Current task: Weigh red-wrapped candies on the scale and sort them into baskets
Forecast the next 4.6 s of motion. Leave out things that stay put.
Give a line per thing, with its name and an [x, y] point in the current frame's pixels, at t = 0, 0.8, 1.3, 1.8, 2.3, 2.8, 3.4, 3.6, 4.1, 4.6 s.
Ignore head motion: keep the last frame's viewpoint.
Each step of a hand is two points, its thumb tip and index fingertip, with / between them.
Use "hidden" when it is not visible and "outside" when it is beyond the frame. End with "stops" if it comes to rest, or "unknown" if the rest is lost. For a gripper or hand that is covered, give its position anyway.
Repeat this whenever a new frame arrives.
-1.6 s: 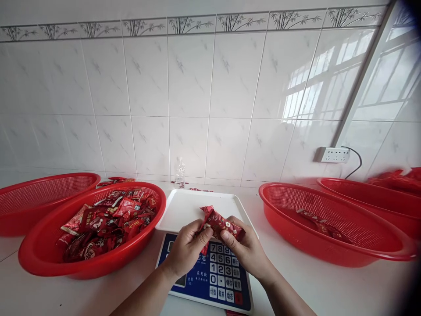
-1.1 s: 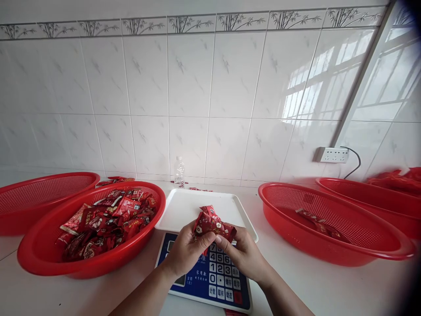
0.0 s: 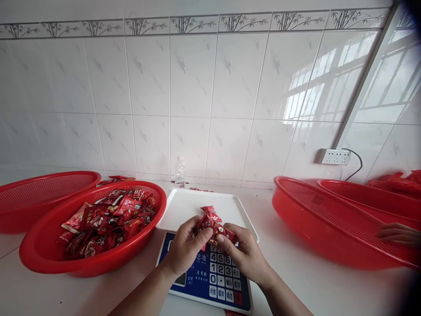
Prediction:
dark red packet with gold lettering: [218, 231] [217, 228] [217, 229] [217, 228] [221, 226] [231, 211] [231, 213] [229, 220] [224, 220] [222, 220]
small red candy: [204, 247] hidden hidden hidden hidden [189, 216] [204, 221] [205, 221] [207, 221] [210, 222]
left hand: [212, 227]/[214, 231] [211, 228]/[212, 228] [211, 227]/[209, 236] [213, 227]/[215, 230] [212, 227]/[212, 223] [193, 216]/[190, 207] [205, 222]/[207, 223] [217, 231]/[214, 229] [222, 217]/[225, 213] [136, 228]/[132, 222]
right hand: [216, 233]/[225, 247] [215, 233]/[211, 235] [215, 232]/[212, 237] [216, 231]/[214, 238] [220, 228]/[217, 233] [235, 213]/[238, 203] [238, 210]/[232, 207] [232, 214]/[227, 211] [225, 221]/[215, 216] [221, 224]/[217, 217]

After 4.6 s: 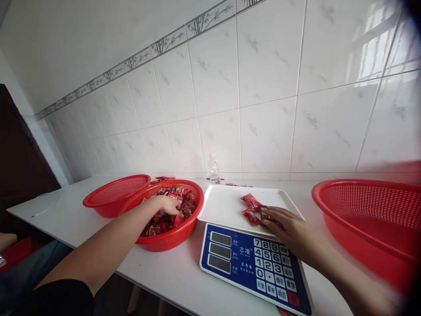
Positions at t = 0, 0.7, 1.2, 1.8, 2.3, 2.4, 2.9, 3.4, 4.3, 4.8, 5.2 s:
small red and white candy: hidden [174, 206] [174, 203] [178, 204] [183, 195] [185, 195] [209, 196] [220, 201] [239, 210] stops
left hand: [182, 218]/[179, 213] [178, 212]/[176, 206] [173, 207]/[180, 202] [177, 200]/[182, 202] [183, 200]/[179, 199] [184, 199]/[178, 196] [213, 196]/[210, 189] [257, 215]/[253, 195] [202, 189]/[200, 191] [181, 219]/[181, 217] [179, 226]/[178, 224]

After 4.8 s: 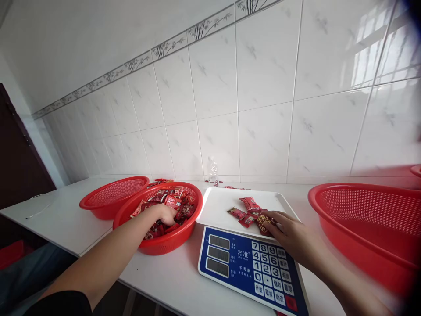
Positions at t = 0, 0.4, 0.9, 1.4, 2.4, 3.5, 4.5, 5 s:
left hand: [179, 222]/[178, 221] [177, 230]/[176, 228] [180, 231]/[179, 230] [174, 229]/[183, 222] [180, 191]/[182, 202] [239, 207]/[248, 192] [263, 216]/[255, 207] [265, 217]/[258, 208]
right hand: [264, 220]/[259, 214] [264, 220]/[260, 216] [264, 220]/[260, 215] [264, 221]/[259, 215] [263, 220]/[259, 215] [268, 219]/[259, 212] [269, 218]/[267, 223] [269, 218]/[260, 213]

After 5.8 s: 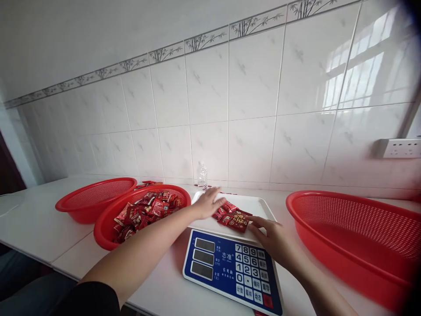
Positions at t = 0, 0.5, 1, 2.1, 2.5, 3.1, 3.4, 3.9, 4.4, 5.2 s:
left hand: [225, 198]/[221, 188] [159, 203]/[157, 201] [166, 208]/[165, 203] [161, 223]/[161, 220] unknown

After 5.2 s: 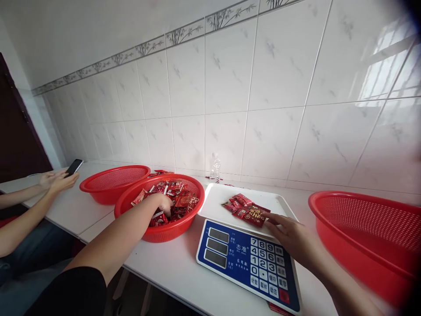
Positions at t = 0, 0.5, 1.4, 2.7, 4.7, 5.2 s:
left hand: [175, 211]/[175, 212] [176, 209]/[176, 210] [181, 194]/[182, 190] unknown

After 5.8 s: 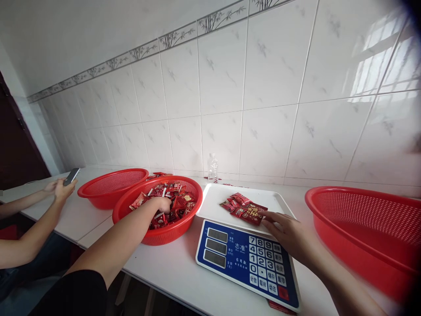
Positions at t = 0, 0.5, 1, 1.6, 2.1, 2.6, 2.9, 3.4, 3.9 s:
dark red packet with gold lettering: [253, 213] [253, 213] [253, 213] [253, 213] [253, 213] [253, 213] [252, 211] [270, 204] [347, 201]
small red candy: hidden hidden [173, 189] [179, 180] [232, 197] [211, 197] [211, 196] [213, 196] [216, 197]
left hand: [172, 215]/[171, 212] [171, 199]/[169, 196] [171, 193]/[168, 195] [179, 176]/[181, 177] [228, 199]/[237, 196] [214, 199]/[213, 188] [215, 198]/[217, 193] [216, 199]/[216, 194] [218, 201]/[219, 195]
right hand: [264, 219]/[259, 214] [265, 219]/[258, 213] [265, 219]/[258, 213] [265, 219]/[257, 213] [265, 219]/[257, 213] [268, 212]/[264, 205] [258, 206]/[258, 198] [282, 193]/[274, 191] [371, 192]/[359, 188]

